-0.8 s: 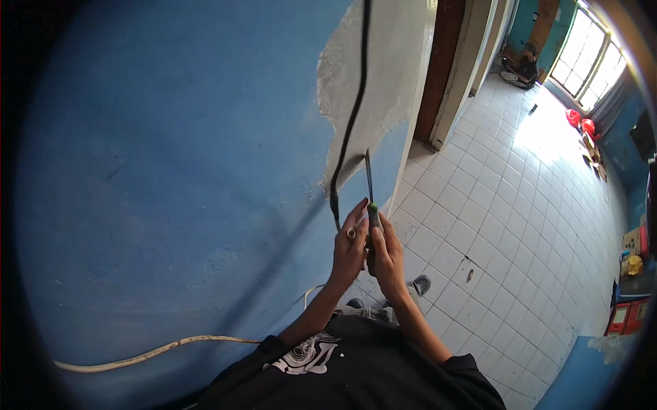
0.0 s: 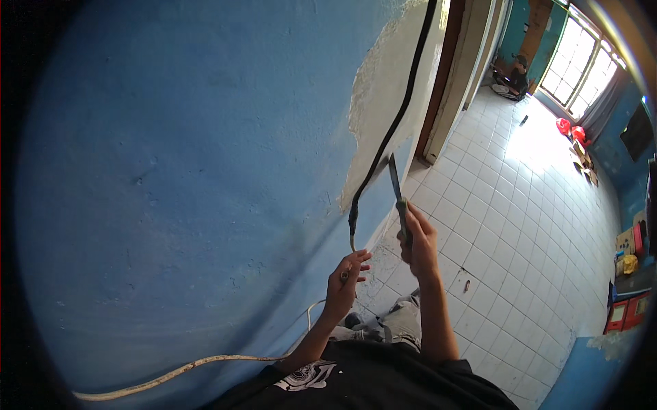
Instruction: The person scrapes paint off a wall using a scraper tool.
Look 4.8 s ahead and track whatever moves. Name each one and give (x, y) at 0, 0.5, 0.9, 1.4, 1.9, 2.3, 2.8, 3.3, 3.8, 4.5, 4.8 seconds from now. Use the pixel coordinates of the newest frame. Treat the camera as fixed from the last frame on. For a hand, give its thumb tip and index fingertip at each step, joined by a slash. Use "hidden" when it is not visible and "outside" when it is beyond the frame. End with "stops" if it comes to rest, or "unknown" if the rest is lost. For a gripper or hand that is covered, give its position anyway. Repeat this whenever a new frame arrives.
green-handled paint scraper: (400, 203) (393, 221) (404, 199) (396, 217) (405, 192) (401, 204) (391, 212) (402, 221) (397, 205) stops
black and white electrical cable: (353, 220) (353, 218) (351, 220) (349, 219) (346, 218) (345, 217) (339, 217) (342, 216) (342, 219) (332, 227) (332, 227)
left hand: (359, 263)/(365, 252) (363, 270)/(374, 266) (362, 273)/(372, 272) (361, 274)/(372, 275) (363, 276)/(372, 276) (366, 267)/(375, 268) (365, 265)/(373, 265) (363, 270)/(370, 268) (362, 263)/(370, 262) (373, 262)/(379, 263) (369, 264)/(375, 265)
right hand: (407, 216)/(402, 205) (403, 225)/(400, 212) (409, 213)/(404, 200) (405, 224)/(401, 210) (408, 210)/(404, 198) (404, 222)/(401, 210) (394, 218)/(395, 202) (414, 228)/(395, 223) (399, 215)/(395, 203) stops

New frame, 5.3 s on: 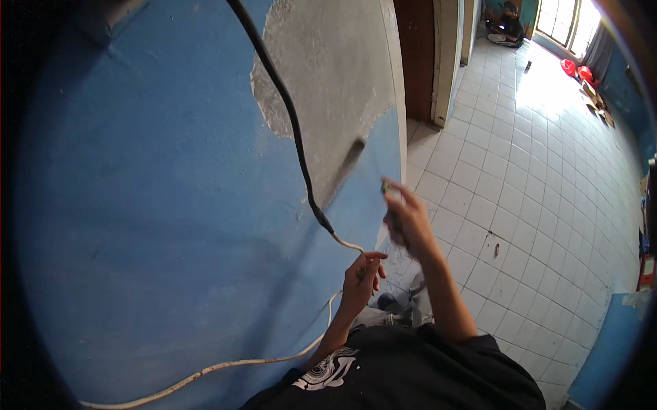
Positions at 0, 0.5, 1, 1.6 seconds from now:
green-handled paint scraper: (385, 189) (398, 169) (373, 199) (374, 200)
left hand: (377, 257)/(384, 255) (371, 269)/(378, 265) (364, 201)/(376, 193) (363, 174)/(376, 181)
right hand: (388, 198)/(382, 187) (404, 179)/(402, 161) (379, 215)/(377, 192) (381, 203)/(380, 191)

